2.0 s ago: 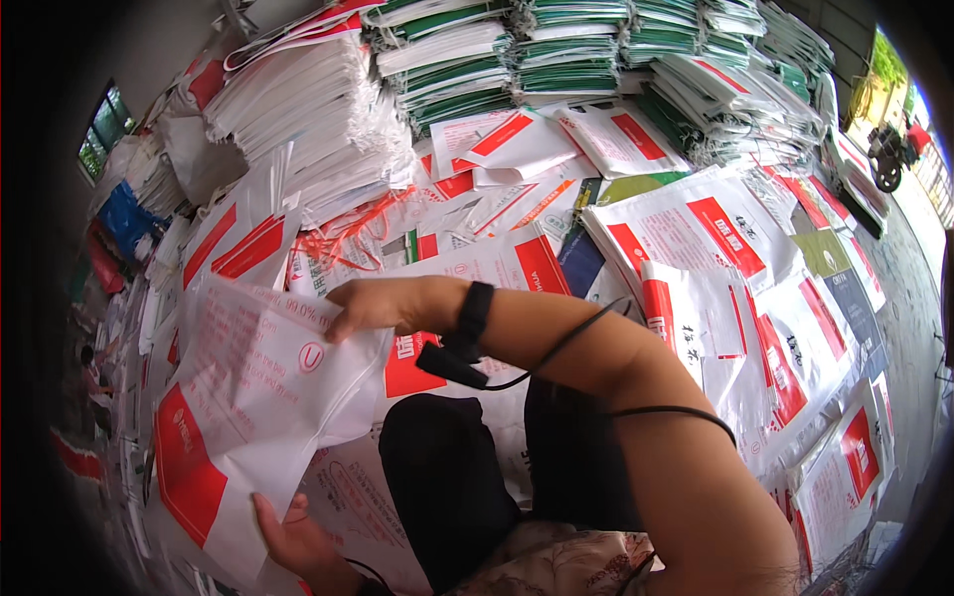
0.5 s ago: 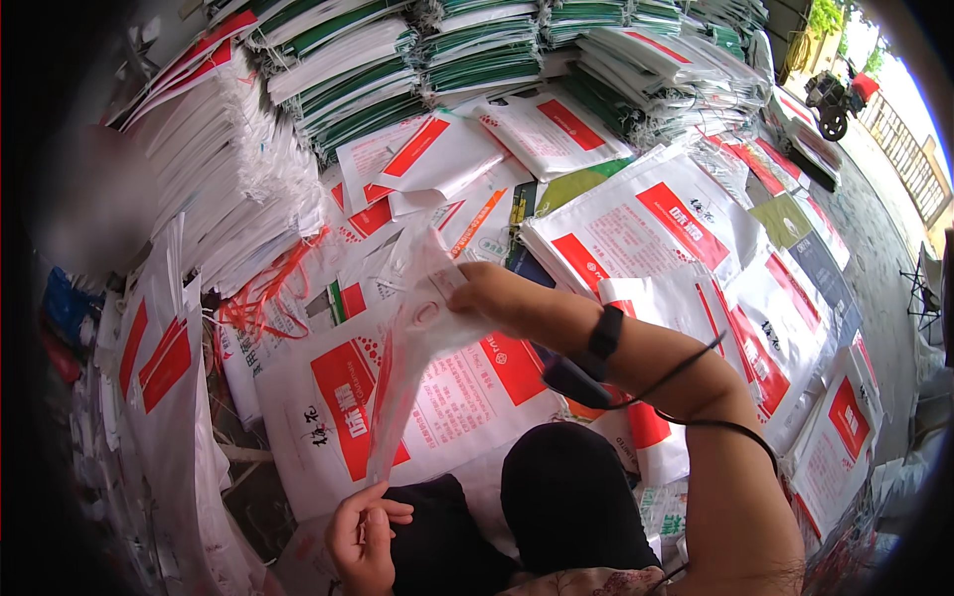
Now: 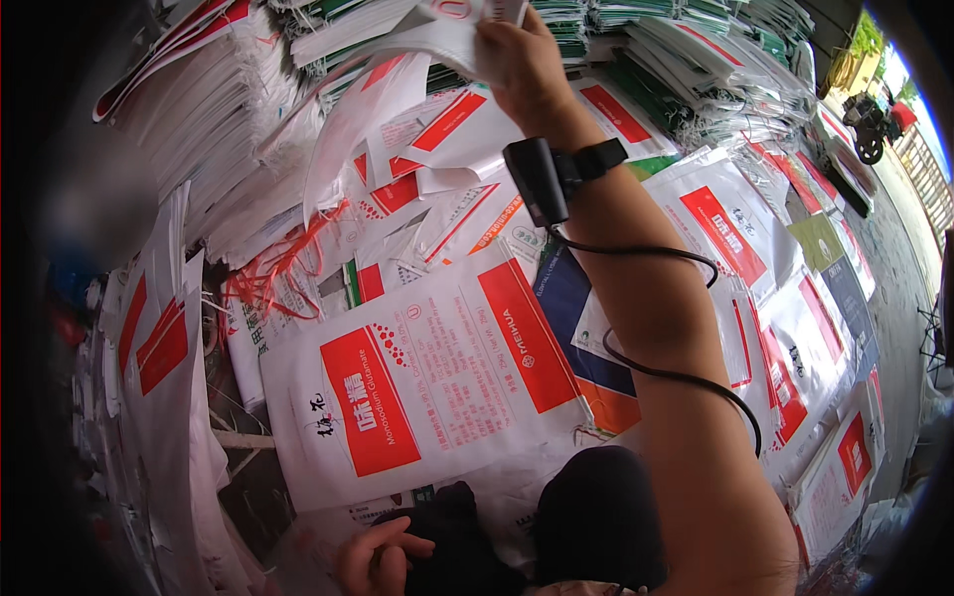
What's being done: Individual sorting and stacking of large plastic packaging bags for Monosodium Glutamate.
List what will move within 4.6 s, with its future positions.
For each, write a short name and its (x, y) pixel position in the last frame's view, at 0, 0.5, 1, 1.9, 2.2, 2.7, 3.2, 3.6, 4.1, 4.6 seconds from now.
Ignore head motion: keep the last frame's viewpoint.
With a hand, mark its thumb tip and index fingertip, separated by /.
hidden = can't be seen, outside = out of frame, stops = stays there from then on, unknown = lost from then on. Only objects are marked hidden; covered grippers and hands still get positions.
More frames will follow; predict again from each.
white and red Meihua MSG bag: (388, 74) (479, 131) (488, 169) (489, 166) (422, 166) (422, 166) (422, 166) (422, 166) (417, 173) (378, 325)
left hand: (389, 545)/(402, 522) (392, 541)/(401, 514) (386, 562)/(399, 538) (378, 465)/(382, 458) (394, 474)/(397, 459) (413, 545)/(418, 522) (321, 482)/(330, 464) (390, 458)/(388, 450) (396, 468)/(398, 463) (331, 420)/(323, 397)
right hand: (478, 29)/(478, 6) (445, 196)/(446, 200) (508, 301)/(502, 297) (557, 199)/(565, 185) (479, 238)/(477, 235) (504, 338)/(494, 327) (498, 336)/(488, 322) (460, 258)/(465, 244) (438, 212)/(449, 215) (385, 436)/(370, 428)

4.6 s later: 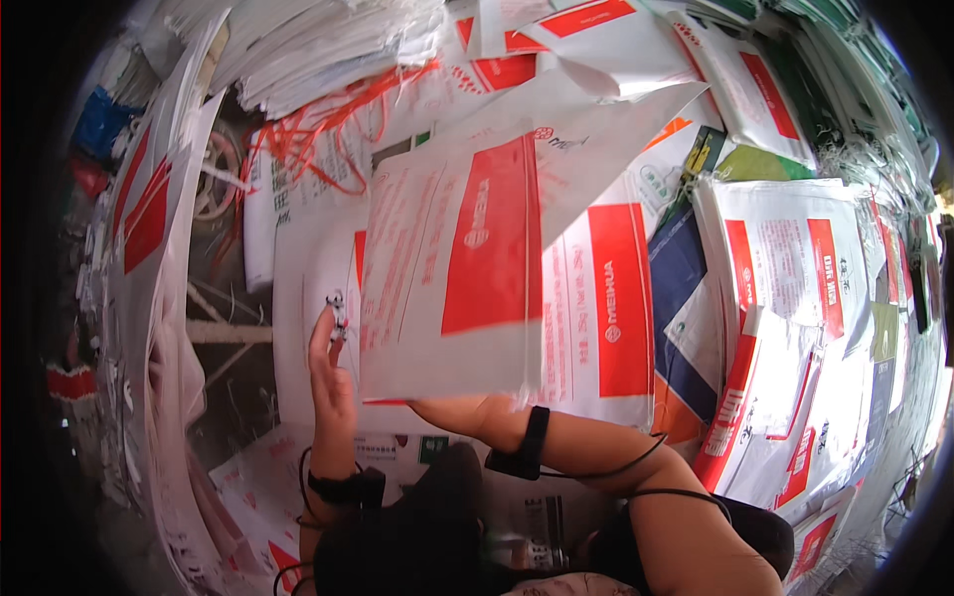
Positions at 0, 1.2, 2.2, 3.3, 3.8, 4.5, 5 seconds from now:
white and red Meihua MSG bag: (462, 246) (438, 283) (470, 260) (473, 264) (471, 261) (387, 342) (223, 433)
left hand: (352, 359)/(346, 318) (412, 372)/(407, 362) (414, 381)/(401, 347) (417, 386)/(426, 364) (417, 385)/(425, 363) (408, 409)/(431, 420) (374, 340)/(424, 315)
right hand: (417, 382)/(400, 365) (440, 449)/(439, 432) (619, 215)/(631, 206) (587, 259)/(595, 254) (600, 259)/(608, 254) (428, 292)/(445, 296) unknown

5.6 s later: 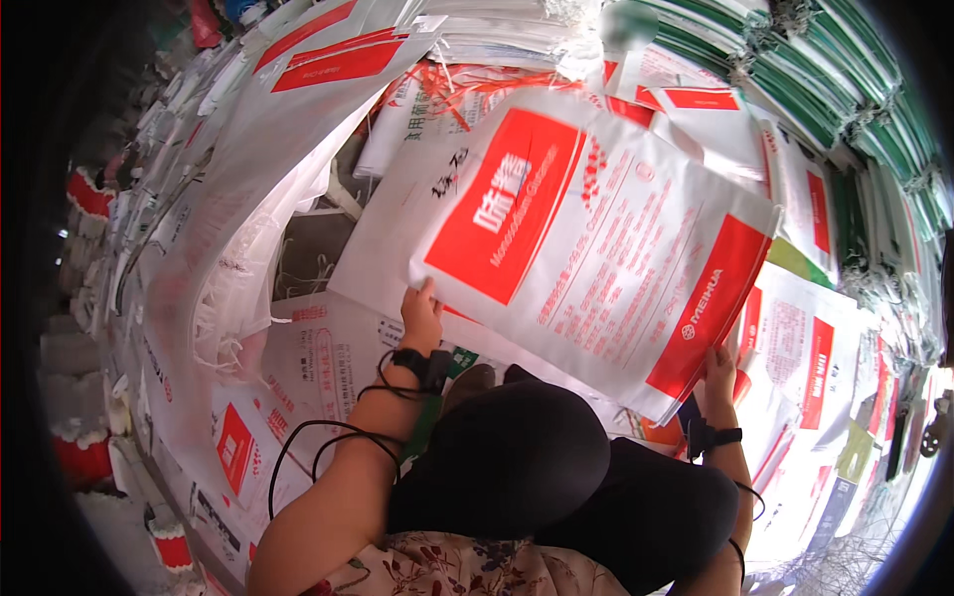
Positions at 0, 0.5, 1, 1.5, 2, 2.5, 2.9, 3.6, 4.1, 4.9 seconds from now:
white and red Meihua MSG bag: (574, 238) (518, 272) (516, 271) (535, 269) (537, 270) (541, 271) (541, 275) (539, 278) (548, 273) (435, 296)
left hand: (431, 274)/(430, 275) (398, 307)/(399, 310) (393, 309)/(398, 314) (381, 312)/(387, 319) (374, 309)/(380, 317) (371, 308)/(377, 315) (377, 311)/(382, 317) (403, 320)/(404, 325) (409, 335)/(414, 337) (288, 392)/(303, 384)
right hand: (714, 348)/(708, 350) (670, 347)/(674, 348) (669, 346)/(678, 344) (668, 344)/(669, 338) (660, 340)/(665, 322) (660, 336)/(671, 313) (658, 362)/(663, 343) (649, 361)/(657, 355) (651, 358)/(650, 346) (672, 228)/(653, 199)

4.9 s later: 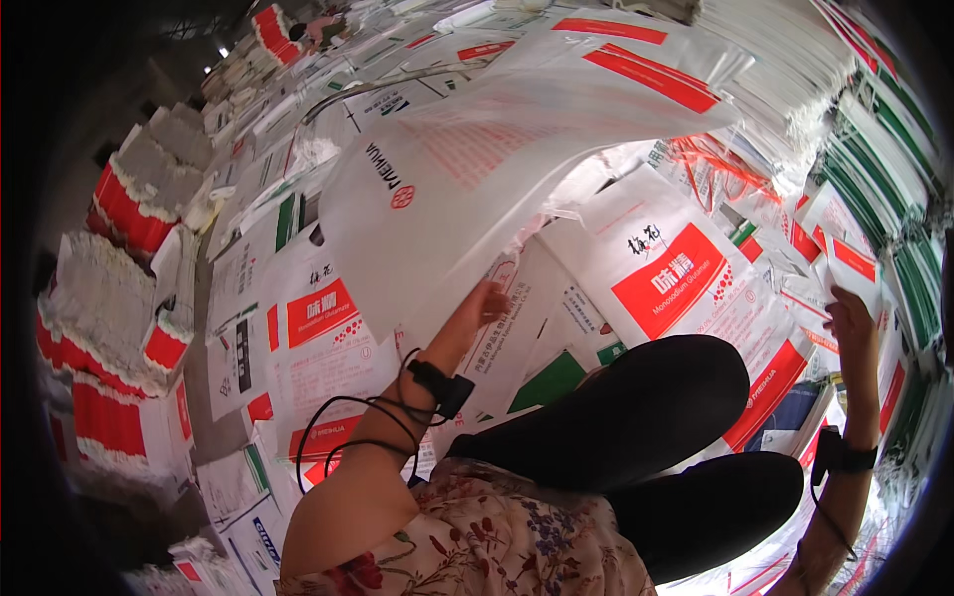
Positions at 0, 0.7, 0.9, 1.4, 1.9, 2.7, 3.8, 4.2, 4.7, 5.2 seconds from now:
white Meihua bag with red stripe: (499, 149) (502, 142) (500, 139) (511, 139) (511, 143) (515, 142) (509, 144) (513, 133) (475, 171) (412, 207)
left hand: (478, 288)/(491, 290) (382, 274)/(374, 258) (377, 271)/(365, 255) (377, 255)/(401, 240) (404, 260)/(417, 251) (378, 262)/(431, 255) (371, 264)/(377, 233) (354, 263)/(370, 240) (338, 283)/(341, 247) (265, 321)/(259, 298)
right hand: (830, 309)/(826, 290) (376, 281)/(373, 262) (392, 245)/(410, 239) (444, 228)/(473, 243) (450, 291)/(424, 273) (452, 256)/(460, 243) (461, 282)/(449, 269) (458, 239)/(472, 221) (449, 375)/(412, 352) (687, 181)/(664, 128)

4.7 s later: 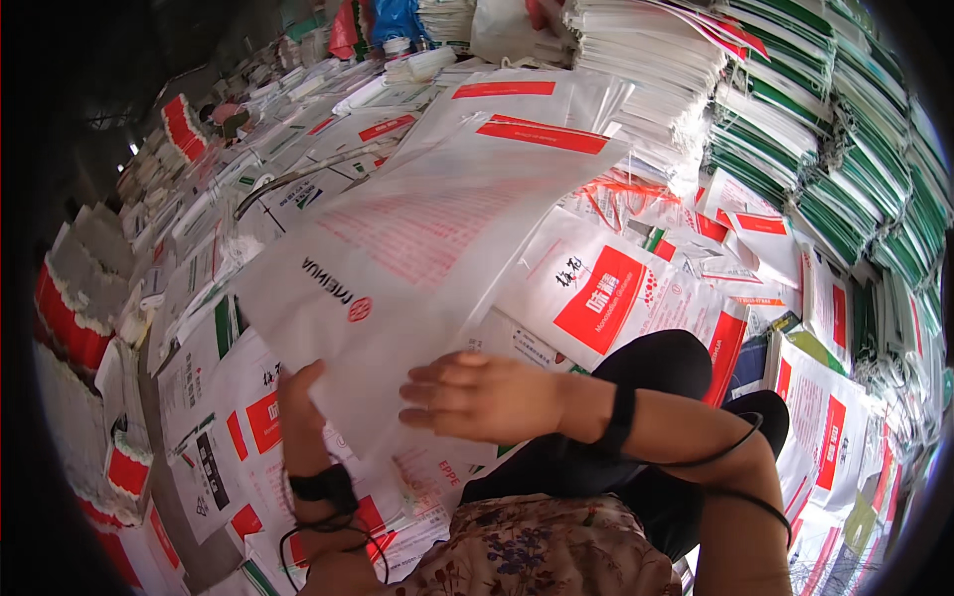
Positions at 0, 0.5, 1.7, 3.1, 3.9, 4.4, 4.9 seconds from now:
white Meihua bag with red stripe: (417, 238) (369, 276) (732, 370) (752, 347) (770, 357) (769, 363) (752, 356)
left hand: (321, 362)/(314, 328) (240, 419)/(227, 396) (560, 358)/(607, 354) (780, 324)/(799, 293) (808, 331)/(796, 328) (807, 346)/(796, 339) (789, 335)/(790, 326)
right hand: (463, 414)/(427, 402) (609, 206)/(582, 166) (936, 304)/(943, 290) (804, 345)/(807, 333) (794, 376)/(803, 374) (791, 365)/(799, 360) (788, 361)/(793, 363)

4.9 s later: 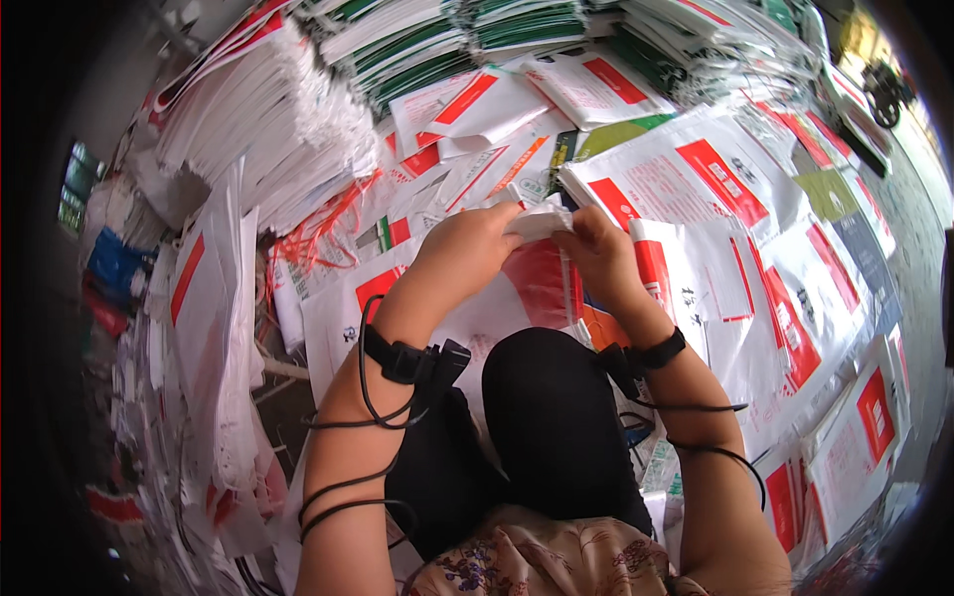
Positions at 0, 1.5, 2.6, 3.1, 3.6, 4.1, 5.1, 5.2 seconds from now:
white Meihua bag with red stripe: (499, 298) (488, 316) (445, 331) (439, 333) (440, 327) (413, 341) stops
white Meihua bag with red stripe: (206, 343) (206, 343) (206, 343) (206, 343) (206, 343) (206, 343) (207, 376) (209, 376)
left hand: (511, 236)/(508, 220) (295, 367)/(289, 362) (421, 412)/(439, 418) (421, 415)/(434, 418) (419, 411)/(434, 414) (407, 413)/(418, 412) (257, 487)/(231, 476) (259, 486)/(234, 476)
right hand: (553, 243)/(564, 235) (629, 286)/(627, 278) (550, 254)/(555, 257) (576, 304)/(578, 295) (575, 305)/(576, 281) (572, 293)/(574, 289) (235, 450)/(226, 438) (229, 435)/(221, 431)

